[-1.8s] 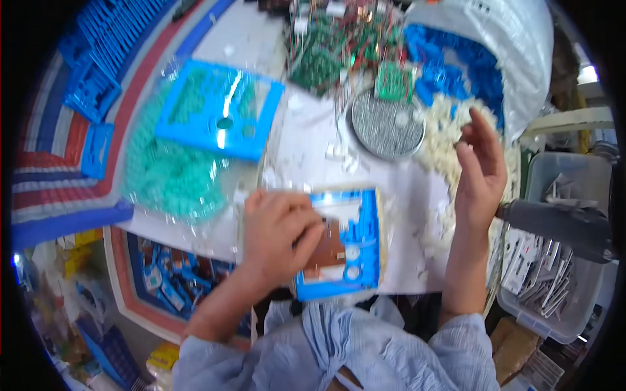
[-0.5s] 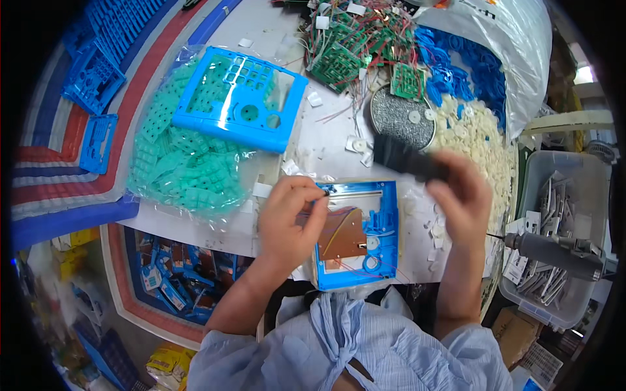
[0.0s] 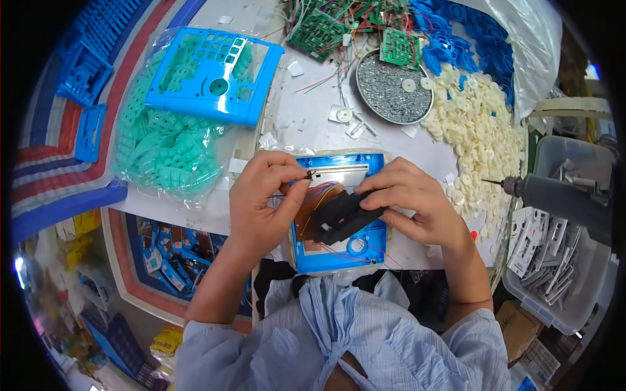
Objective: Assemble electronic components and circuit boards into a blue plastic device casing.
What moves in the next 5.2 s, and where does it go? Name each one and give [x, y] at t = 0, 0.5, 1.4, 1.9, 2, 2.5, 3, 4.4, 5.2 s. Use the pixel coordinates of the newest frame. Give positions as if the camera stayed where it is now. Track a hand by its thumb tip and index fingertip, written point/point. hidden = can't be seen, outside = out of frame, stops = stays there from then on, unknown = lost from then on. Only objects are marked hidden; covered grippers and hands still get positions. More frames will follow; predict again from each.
black plastic module: [346, 215] [316, 209] [340, 205] [354, 200] [356, 198] [356, 195] [356, 193] [330, 197] [322, 202]
yellow and purple wires with small black connector: [311, 176] [306, 173] [321, 190] hidden hidden hidden hidden hidden hidden
left hand: [300, 184]/[301, 177] [298, 181]/[297, 173] [308, 199]/[310, 190] [316, 211]/[310, 200] [314, 210]/[309, 199] [314, 205]/[308, 194] [315, 204]/[307, 194] [313, 196]/[307, 191] [316, 184]/[307, 182]
right hand: [381, 215]/[367, 205] [346, 233]/[329, 194] [350, 222]/[357, 185] [347, 219]/[357, 184] [347, 218]/[357, 183] [346, 215]/[355, 179] [346, 215]/[353, 178] [348, 221]/[340, 195] [357, 212]/[339, 194]

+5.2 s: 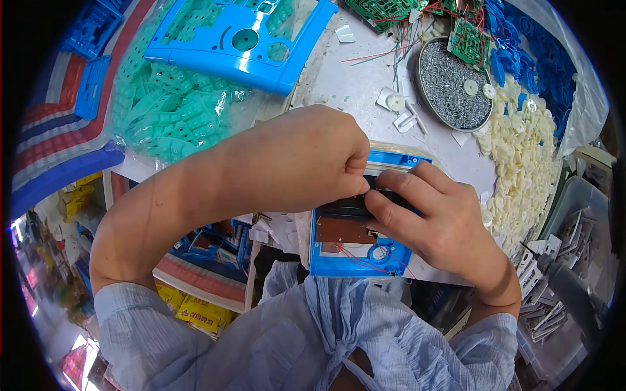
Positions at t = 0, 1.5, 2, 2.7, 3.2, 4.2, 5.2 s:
black plastic module: [354, 204] [367, 200] [369, 187] [375, 189] [375, 189] [364, 216] [353, 223]
gray electric screwdriver: [571, 291] [571, 291] [571, 291] [595, 248] [547, 337] [586, 227] [583, 298]
yellow and purple wires with small black connector: hidden hidden [371, 171] [371, 171] [371, 171] [356, 192] [357, 192]
left hand: [350, 182]/[339, 176] [350, 187]/[342, 180] [412, 88]/[407, 82] [468, 100]/[461, 92] [370, 238]/[383, 230] [335, 237]/[329, 206] [333, 205]/[338, 196]
right hand: [389, 221]/[375, 199] [381, 222]/[377, 195] [386, 211]/[394, 158] unknown

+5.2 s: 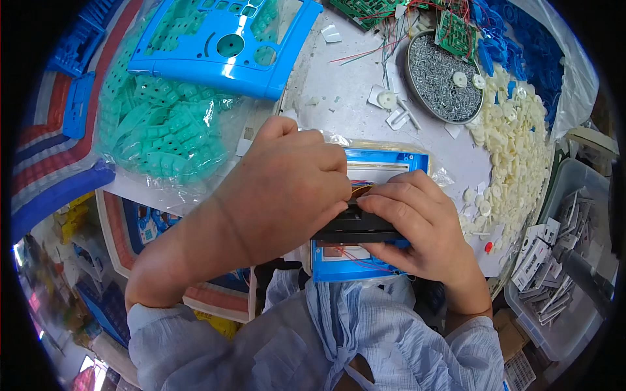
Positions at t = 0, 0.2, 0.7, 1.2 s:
left hand: [332, 209]/[337, 198] [330, 211]/[333, 200] [330, 211]/[333, 203] [330, 240]/[335, 209]

